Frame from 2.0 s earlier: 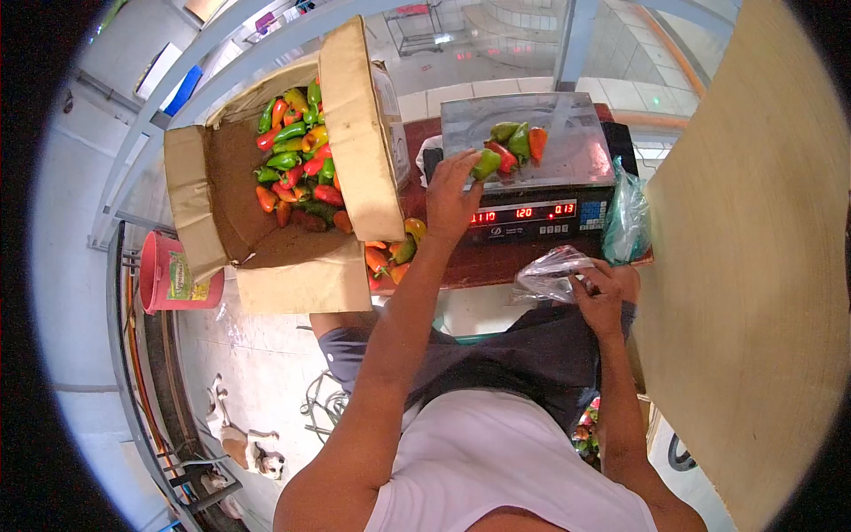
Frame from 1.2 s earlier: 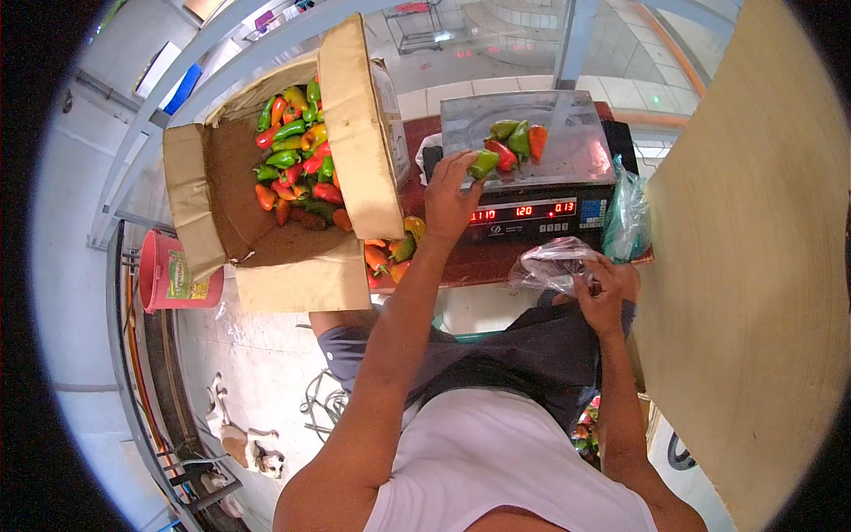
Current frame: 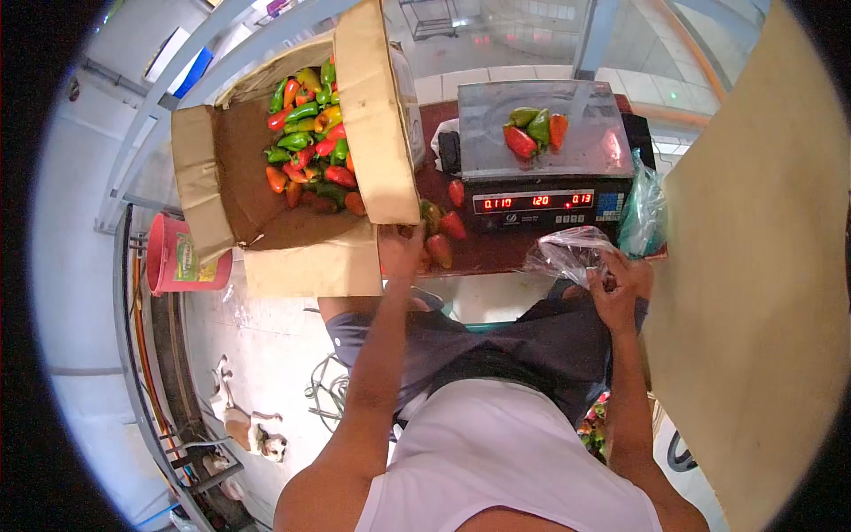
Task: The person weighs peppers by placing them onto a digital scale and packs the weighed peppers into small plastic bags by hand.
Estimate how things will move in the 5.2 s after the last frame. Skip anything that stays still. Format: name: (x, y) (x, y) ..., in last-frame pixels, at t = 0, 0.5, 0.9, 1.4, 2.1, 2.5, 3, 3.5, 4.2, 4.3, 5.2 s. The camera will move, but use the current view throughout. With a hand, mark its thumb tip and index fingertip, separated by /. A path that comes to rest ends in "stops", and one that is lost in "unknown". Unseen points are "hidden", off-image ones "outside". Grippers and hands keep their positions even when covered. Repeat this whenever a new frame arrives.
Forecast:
clear plastic bag: (569, 254) (569, 257) (574, 257) (573, 256) (575, 255) (573, 254) (569, 254) (559, 257) (558, 256) (555, 258) (570, 219)
orange pepper: hidden hidden hidden hidden hidden (331, 175) (494, 133) (488, 146) (488, 146) (484, 150) hidden
small red pepper: hidden hidden hidden hidden hidden (310, 174) (490, 141) (484, 105) (489, 110) (490, 110) (560, 224)
left hand: (423, 226)/(400, 209) (364, 223)/(357, 192) (341, 166)/(330, 145) (310, 177)/(298, 160) (337, 199)/(348, 184) (318, 195)/(311, 170) (507, 146)/(488, 136) (490, 109)/(479, 98) (488, 121)/(478, 95) (489, 127)/(477, 101) (557, 244)/(561, 215)
right hand: (591, 275)/(598, 254) (590, 277)/(599, 256) (592, 277)/(606, 250) (591, 276)/(604, 251) (590, 276)/(604, 251) (591, 278)/(604, 251) (586, 276)/(597, 246) (579, 276)/(576, 254) (577, 274)/(577, 248) (573, 274)/(576, 246) (566, 242)/(580, 189)

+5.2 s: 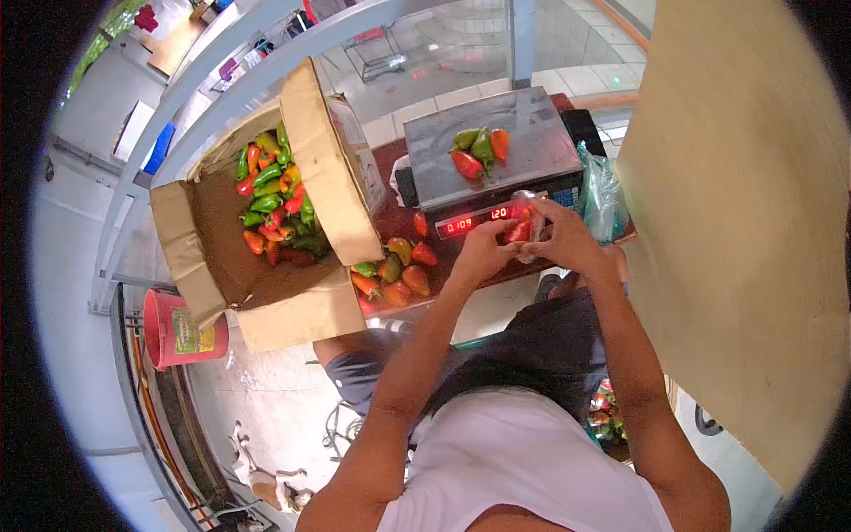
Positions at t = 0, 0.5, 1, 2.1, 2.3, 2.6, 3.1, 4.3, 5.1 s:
clear plastic bag: (525, 223) (531, 235) (543, 226) (532, 228) (538, 225) (534, 243) (522, 378) (507, 438) (501, 400)
handful of red and green peppers: (472, 152) (476, 143) (482, 162) (524, 237) (524, 252) (525, 281) (523, 359) (520, 434) (510, 392)
orange-red pepper: (500, 145) (500, 145) (500, 145) (522, 160) (528, 164) (558, 238) hidden (563, 413) hidden
left hand: (519, 250)/(518, 221) (488, 153)/(462, 137) (497, 137)/(498, 135) (510, 146)/(502, 134) (532, 171)/(525, 162) (518, 245)/(509, 216) (662, 417)/(646, 352) (502, 402)/(507, 390) (422, 357)/(438, 350)
right hand: (525, 245)/(527, 193) (525, 251)/(537, 197) (547, 242)/(564, 198) (540, 230)/(549, 185) (546, 230)/(555, 181) (568, 254)/(557, 216) (548, 371)/(536, 308) (519, 439)/(521, 422) (490, 362)/(489, 348)

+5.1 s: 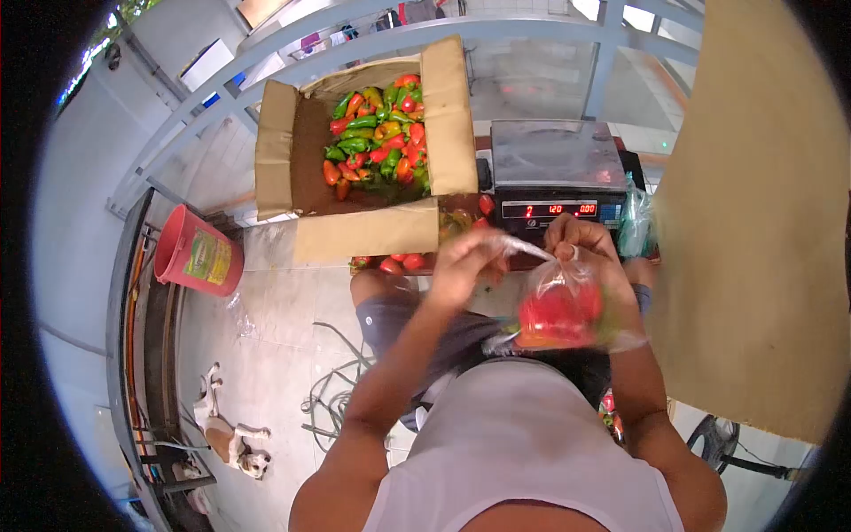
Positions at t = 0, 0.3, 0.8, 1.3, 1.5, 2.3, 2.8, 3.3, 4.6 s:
clear plastic bag: (562, 306) (589, 208) (535, 256) (554, 236) (576, 276) (637, 420) (632, 415) hidden (676, 411)
handful of red and green peppers: (562, 317) (587, 225) hidden hidden hidden (644, 413) hidden hidden hidden
left hand: (503, 258)/(517, 255) (536, 277)/(552, 270) (529, 245)/(531, 248) (562, 259)/(562, 247) (568, 275)/(569, 255) (620, 272)/(626, 264) (636, 233)/(633, 232) (628, 229)/(624, 225) (644, 229)/(644, 225)
right hand: (567, 255)/(563, 253) (592, 233)/(575, 197) (547, 256)/(544, 241) (562, 254)/(559, 252) (569, 279)/(568, 272) (661, 404)/(637, 395) (624, 425)/(634, 414) (634, 247)/(634, 232) (627, 251)/(634, 249)

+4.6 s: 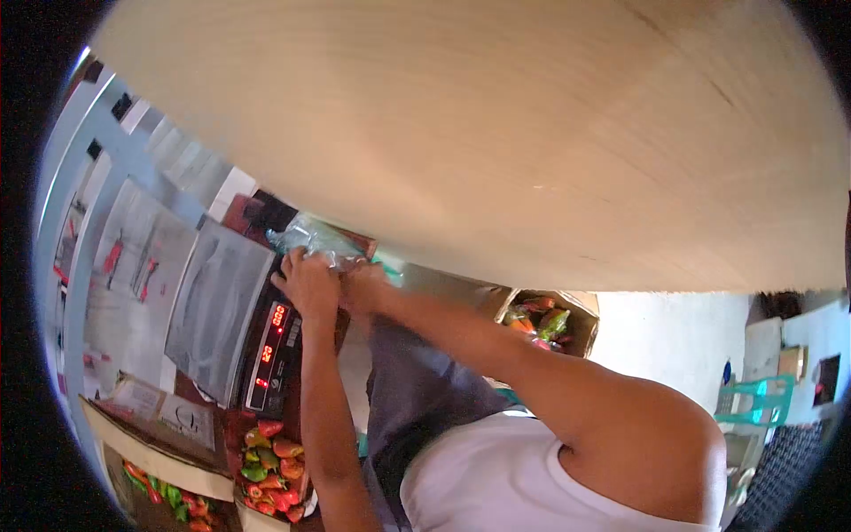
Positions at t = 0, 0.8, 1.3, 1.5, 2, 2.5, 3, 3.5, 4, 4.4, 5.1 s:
clear plastic bag: (339, 261) (312, 403) (313, 473) (322, 530) outside outside outside outside outside outside (336, 469)
left hand: (325, 267)/(321, 263) (288, 439)/(280, 443) (321, 515)/(293, 517) outside outside outside outside outside outside (351, 525)/(322, 527) (334, 479)/(325, 479)
right hand: (342, 292)/(345, 274) (341, 324)/(292, 357) (298, 465)/(295, 465) outside outside/(321, 530) outside/(328, 525) outside outside outside (345, 507)/(341, 505) (317, 453)/(313, 451)

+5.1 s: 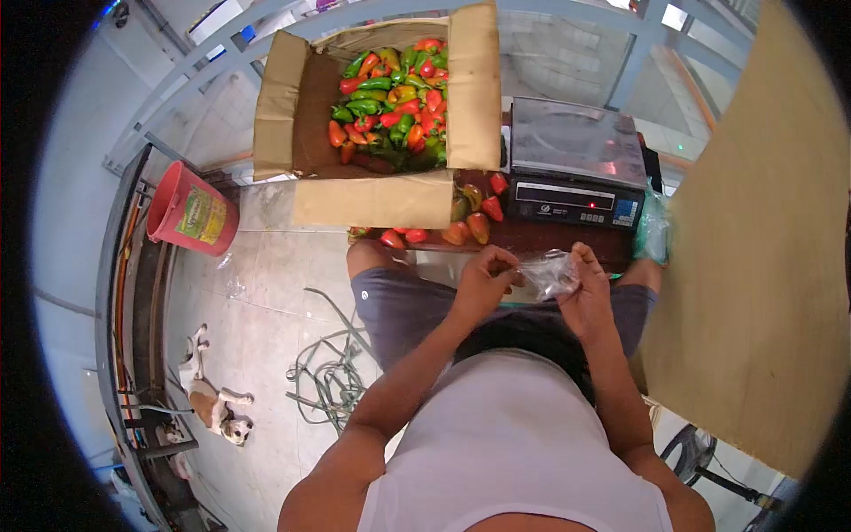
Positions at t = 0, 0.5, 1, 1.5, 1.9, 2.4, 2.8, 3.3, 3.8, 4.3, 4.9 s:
clear plastic bag: (547, 274) (546, 273) (546, 271) (565, 248) (590, 233) (614, 249) (613, 249) (614, 249) (615, 248) (616, 251) (606, 255)
left hand: (516, 274)/(514, 265) (516, 260)/(518, 250) (516, 254)/(513, 246) (533, 281)/(541, 259) (505, 231)/(515, 215) (447, 159)/(435, 140) (426, 152)/(423, 137) (428, 129)/(422, 103) (493, 280)/(492, 267) (515, 228)/(513, 211) (507, 179)/(502, 167)
right hand: (576, 253)/(576, 249) (571, 266)/(579, 256) (565, 276)/(566, 256) (588, 273)/(587, 258) (605, 268)/(613, 244) (620, 266)/(632, 249) (621, 265)/(633, 248) (621, 266)/(633, 250) (622, 265)/(634, 249) (624, 263)/(633, 252) (623, 262)/(626, 256)

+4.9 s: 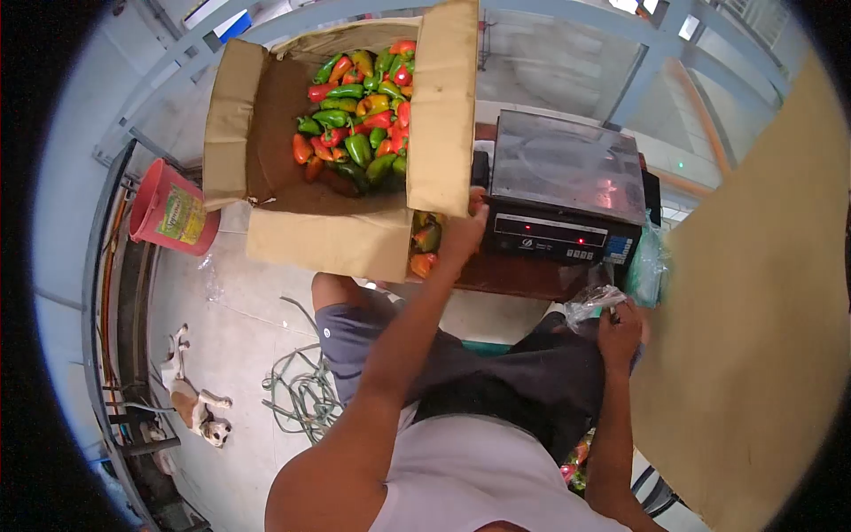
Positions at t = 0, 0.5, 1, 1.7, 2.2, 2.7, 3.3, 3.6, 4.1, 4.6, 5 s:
clear plastic bag: (592, 301) (588, 296) (584, 296) (586, 293) (590, 290) (593, 284) (591, 281) (592, 283) (584, 279) stops
handful of green peppers: hidden hidden hidden hidden hidden (372, 162) (359, 169) (350, 159) (606, 152) (569, 166) (569, 169)
right hand: (610, 309)/(613, 303) (602, 303)/(609, 294) (600, 301)/(605, 292) (599, 303)/(606, 295) (599, 302)/(607, 295) (600, 299)/(615, 287) (598, 296)/(613, 283) (597, 300)/(612, 285) (590, 295)/(602, 279) stops

